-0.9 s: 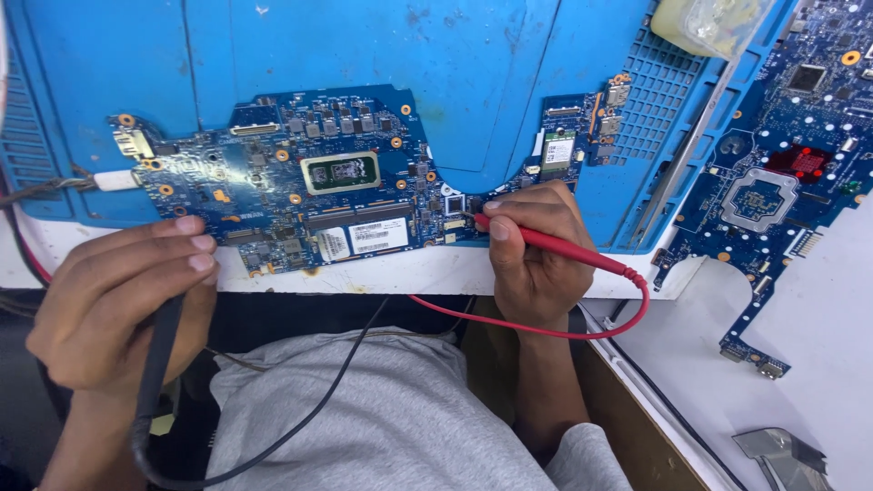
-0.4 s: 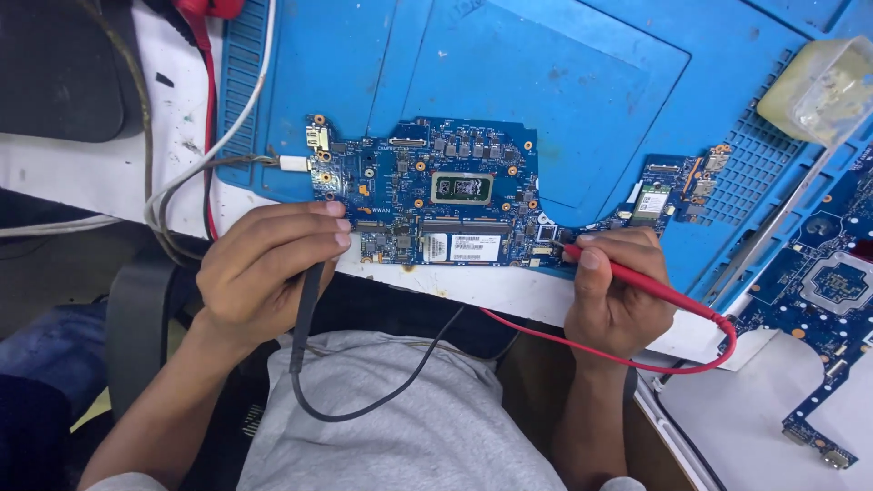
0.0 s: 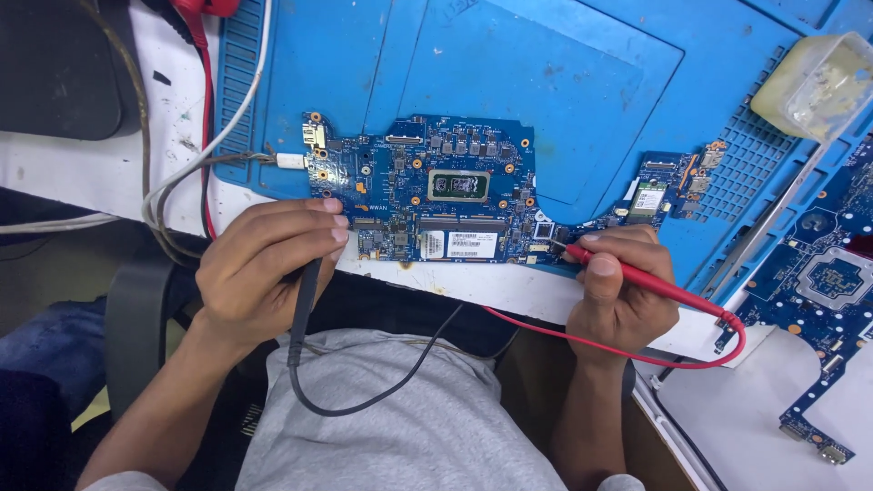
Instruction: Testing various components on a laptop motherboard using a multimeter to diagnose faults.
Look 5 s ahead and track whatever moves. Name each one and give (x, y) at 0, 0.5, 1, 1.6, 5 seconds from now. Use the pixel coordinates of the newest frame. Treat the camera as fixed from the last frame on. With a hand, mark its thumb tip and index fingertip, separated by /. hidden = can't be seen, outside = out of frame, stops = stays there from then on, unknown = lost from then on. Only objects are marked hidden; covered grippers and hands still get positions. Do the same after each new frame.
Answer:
red multimeter probe: (641, 278) (642, 280) (630, 315) (358, 276) (632, 282)
left hand: (345, 238)/(342, 236) (135, 93)/(86, 23) (277, 182)/(276, 148) (303, 159)/(296, 146) unknown
right hand: (605, 253)/(596, 242) (611, 260)/(598, 243) (608, 305)/(602, 259) (306, 313)/(309, 240) (594, 252)/(575, 250)

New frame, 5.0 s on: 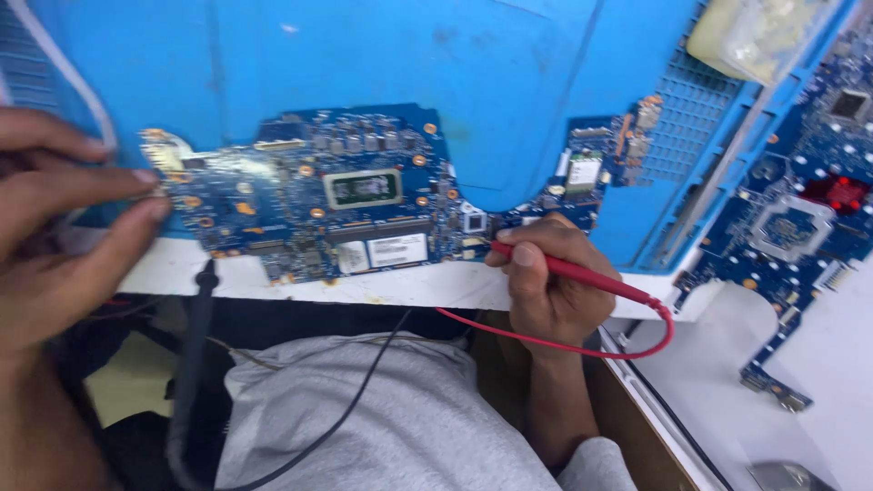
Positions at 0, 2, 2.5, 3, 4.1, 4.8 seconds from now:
white USB-C charging cable plug: hidden hidden hidden hidden (138, 189) (120, 191)

